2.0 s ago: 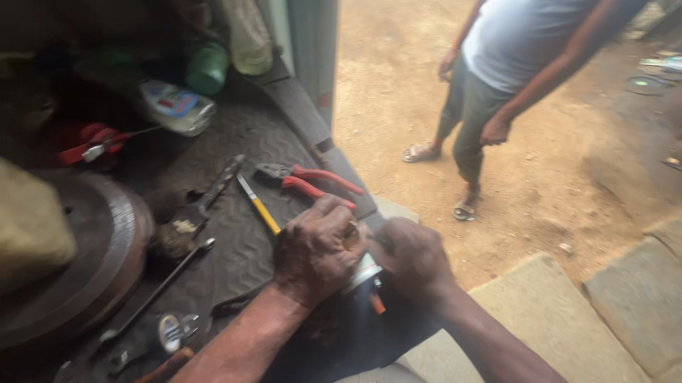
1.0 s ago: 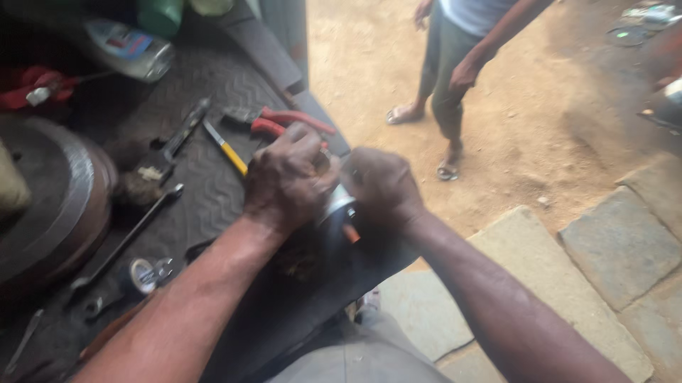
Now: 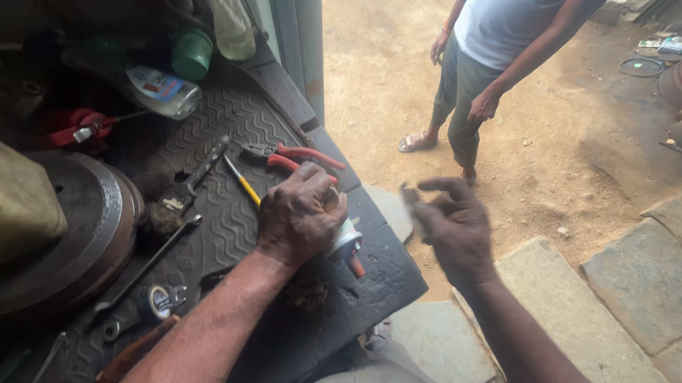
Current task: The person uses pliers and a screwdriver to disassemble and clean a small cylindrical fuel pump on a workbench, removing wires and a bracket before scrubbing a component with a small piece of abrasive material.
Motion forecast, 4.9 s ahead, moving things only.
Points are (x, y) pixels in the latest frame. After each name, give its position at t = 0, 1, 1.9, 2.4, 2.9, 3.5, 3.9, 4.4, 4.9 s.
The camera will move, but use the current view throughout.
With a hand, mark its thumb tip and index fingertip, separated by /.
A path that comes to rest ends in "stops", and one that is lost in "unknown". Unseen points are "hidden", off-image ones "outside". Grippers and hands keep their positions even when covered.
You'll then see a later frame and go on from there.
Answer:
silver cylindrical fuel pump with brown nozzle and red wire: (340, 233) (341, 231) (341, 226) (341, 234) (339, 237) (342, 238) (336, 228) (315, 241) (324, 231)
small folded strip of sandpaper: (411, 207) (356, 212) hidden hidden hidden hidden (379, 205) (390, 220) (387, 209)
left hand: (340, 195)/(330, 192) (342, 195)/(329, 192) (339, 193)/(327, 193) (340, 196)/(329, 188) (341, 198)/(328, 193) (339, 196)/(329, 192) (336, 193)/(327, 189) (288, 190)/(304, 206) (319, 198)/(322, 210)
right hand: (413, 207)/(415, 199) (360, 213)/(359, 211) (354, 211)/(369, 212) (352, 208)/(361, 207) (352, 207)/(362, 209) (356, 215)/(366, 216) (384, 202)/(391, 206) (395, 214)/(390, 216) (397, 207)/(388, 207)

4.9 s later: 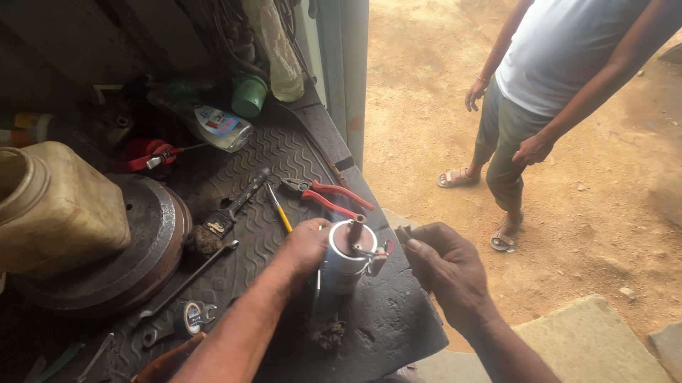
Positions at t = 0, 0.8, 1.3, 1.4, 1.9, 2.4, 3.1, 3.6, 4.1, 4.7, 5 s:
silver cylindrical fuel pump with brown nozzle and red wire: (345, 259) (331, 265) (319, 241) (315, 237) (318, 237) (317, 235) (321, 236) (316, 239) (320, 244) (310, 241) (309, 239)
small folded strip of sandpaper: (406, 245) (374, 243) (370, 249) (374, 245) (369, 239) (362, 232) (327, 221) (364, 232) (394, 242) (343, 238) (329, 238)
left hand: (344, 227)/(346, 238) (319, 288)/(296, 242) (356, 280)/(290, 193) (349, 260)/(283, 191) (338, 239)/(299, 209) (323, 236)/(302, 213) (334, 242)/(299, 212) (332, 243)/(300, 215) (331, 248)/(302, 220) (325, 244)/(299, 213) (325, 244)/(295, 214)
right hand: (416, 244)/(407, 243) (380, 248)/(374, 249) (375, 232)/(368, 232) (379, 230)/(373, 229) (371, 225)/(367, 224) (370, 224)/(366, 227) (337, 211)/(339, 209) (334, 220)/(340, 217) (403, 245)/(398, 240) (355, 224)/(353, 225) (348, 244)/(349, 243)

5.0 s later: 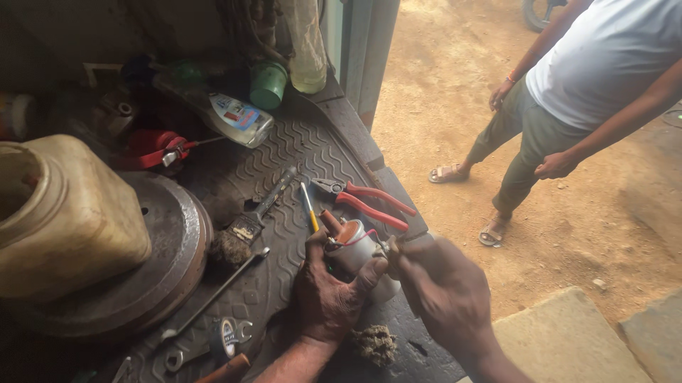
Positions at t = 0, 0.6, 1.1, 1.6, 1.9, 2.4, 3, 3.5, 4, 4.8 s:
small folded strip of sandpaper: (394, 259) (424, 269) (387, 322) stops
red-handled pliers: (355, 197) (355, 197) (355, 197) (346, 193) (357, 180) (500, 245) (481, 263) (473, 256) (480, 248) (495, 273)
left hand: (386, 264)/(338, 226) (379, 262)/(334, 225) (376, 265)/(336, 229) (374, 262)/(334, 226) (371, 262)/(334, 227) (369, 262)/(334, 229) (390, 268)/(345, 221) (396, 263)/(355, 217) (396, 262)/(358, 217) (401, 272)/(359, 218)
right hand: (406, 262)/(403, 260) (426, 257)/(422, 253) (409, 229)/(417, 228) (365, 219)/(355, 189) (361, 203)/(381, 192) (536, 290)/(528, 273) (524, 300)/(515, 291) (502, 286)/(508, 274) (526, 260)/(497, 257) (498, 291)/(499, 278)

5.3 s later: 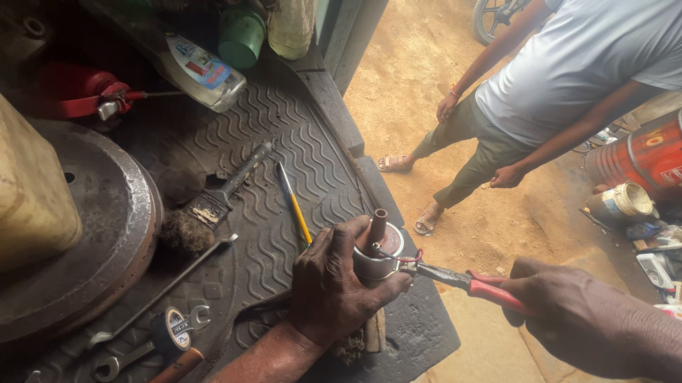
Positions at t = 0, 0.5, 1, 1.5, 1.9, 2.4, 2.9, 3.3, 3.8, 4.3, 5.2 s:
silver cylindrical fuel pump with brown nozzle and red wire: (377, 256) (378, 255) (377, 252) (373, 252) (374, 255) (378, 258) (378, 258) (379, 258) (380, 266) (376, 274) (364, 261)
red-handled pliers: (477, 285) (476, 281) (479, 274) (475, 271) (476, 288) (480, 298) (483, 303) (481, 301) (479, 312) (475, 327) (475, 297)
left hand: (406, 280)/(368, 220) (409, 280)/(367, 220) (410, 281)/(364, 220) (408, 279)/(364, 219) (405, 280)/(364, 219) (406, 286)/(366, 225) (409, 287)/(366, 226) (409, 286)/(366, 225) (406, 294)/(368, 234) (406, 305)/(366, 239) (388, 276)/(353, 225)
right hand: (500, 302)/(513, 311) (495, 298)/(467, 285) (515, 306)/(508, 285) (503, 300)/(489, 270) (522, 328)/(482, 296) (526, 341)/(505, 334) (520, 337)/(532, 344) (527, 331)/(526, 335) (509, 332)/(508, 335) (525, 372)/(517, 371) (500, 347)/(487, 331)

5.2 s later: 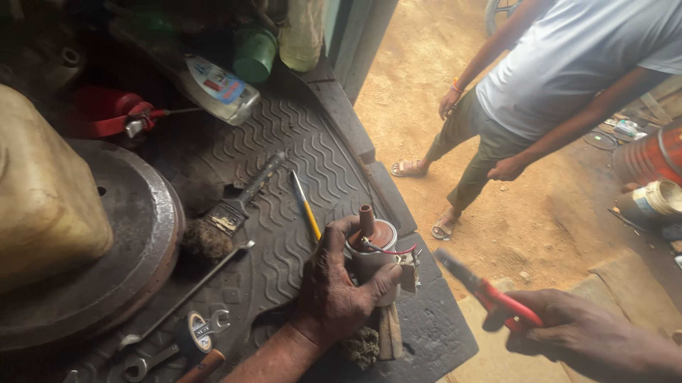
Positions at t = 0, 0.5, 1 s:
silver cylindrical fuel pump with brown nozzle and red wire: (374, 257) (392, 262) (371, 249)
red-handled pliers: (487, 293) (444, 256) (422, 226)
left hand: (398, 270)/(362, 223) (408, 278)/(384, 221) (408, 269)/(360, 206)
right hand: (514, 341)/(501, 326) (425, 293)/(425, 281) (412, 254)/(402, 249)

